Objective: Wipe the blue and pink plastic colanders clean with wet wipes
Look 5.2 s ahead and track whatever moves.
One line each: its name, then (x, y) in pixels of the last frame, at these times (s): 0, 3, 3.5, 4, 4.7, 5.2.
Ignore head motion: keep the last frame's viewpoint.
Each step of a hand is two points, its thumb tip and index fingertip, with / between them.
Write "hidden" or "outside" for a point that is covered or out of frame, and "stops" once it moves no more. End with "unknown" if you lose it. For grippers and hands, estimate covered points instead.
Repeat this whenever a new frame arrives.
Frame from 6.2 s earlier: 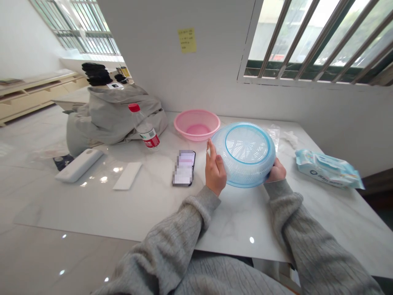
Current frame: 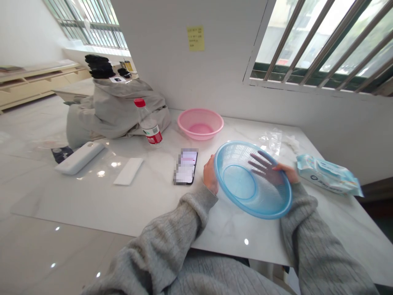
blue plastic colander: (252, 179) hidden hidden (255, 138) (266, 128) (257, 140)
white wet wipe: hidden hidden hidden (220, 170) (220, 178) (220, 182)

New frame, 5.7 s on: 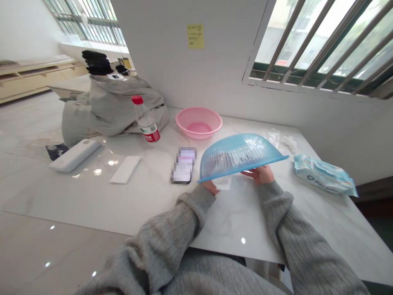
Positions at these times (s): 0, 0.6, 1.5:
blue plastic colander: (242, 157) (227, 150) (226, 151)
right hand: (250, 162)/(249, 159) (249, 163)/(250, 151) (249, 165)/(252, 149)

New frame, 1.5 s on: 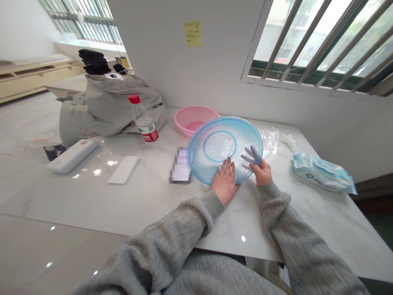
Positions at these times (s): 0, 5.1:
left hand: (239, 183)/(234, 163) (275, 223)/(276, 191)

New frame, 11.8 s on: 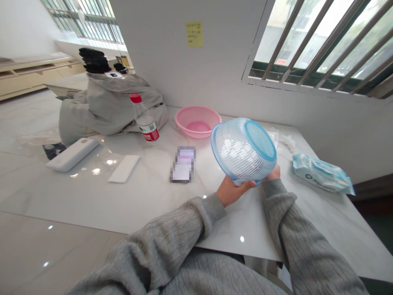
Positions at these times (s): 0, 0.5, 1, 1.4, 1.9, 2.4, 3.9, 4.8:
blue plastic colander: hidden hidden (266, 143) (258, 136) (241, 140) (247, 138) (248, 137) hidden
pink plastic colander: (198, 122) (198, 122) (198, 122) (198, 122) (198, 122) (198, 122) (192, 120) (230, 126)
white wet wipe: (237, 160) (244, 164) (247, 182) (249, 185) (249, 184) (245, 185) (199, 147) (233, 176)
left hand: (257, 182)/(256, 173) (256, 182)/(252, 191) (251, 192)/(260, 182) (254, 192)/(262, 188) (252, 192)/(260, 190) (248, 176)/(251, 189) (201, 131)/(200, 136) (231, 165)/(232, 180)

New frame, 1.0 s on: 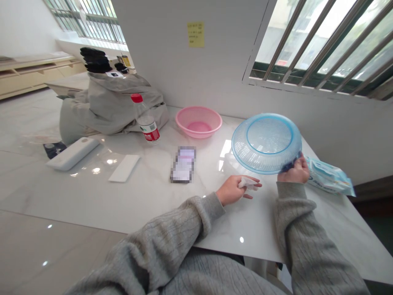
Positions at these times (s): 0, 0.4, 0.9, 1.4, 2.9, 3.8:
blue plastic colander: (266, 143) (258, 136) (242, 140) (247, 138) (248, 137) hidden
pink plastic colander: (198, 122) (198, 122) (198, 122) (198, 122) (193, 120) (231, 127)
white wet wipe: (247, 183) (249, 186) (249, 185) (245, 186) (199, 147) (233, 176)
left hand: (251, 192)/(260, 182) (254, 192)/(262, 189) (252, 192)/(260, 191) (248, 176)/(251, 190) (201, 131)/(200, 137) (231, 165)/(232, 181)
right hand: (301, 157)/(296, 150) (285, 154)/(286, 145) (264, 157)/(257, 154) (263, 156)/(261, 151) (263, 156)/(262, 150) (252, 160)/(251, 155)

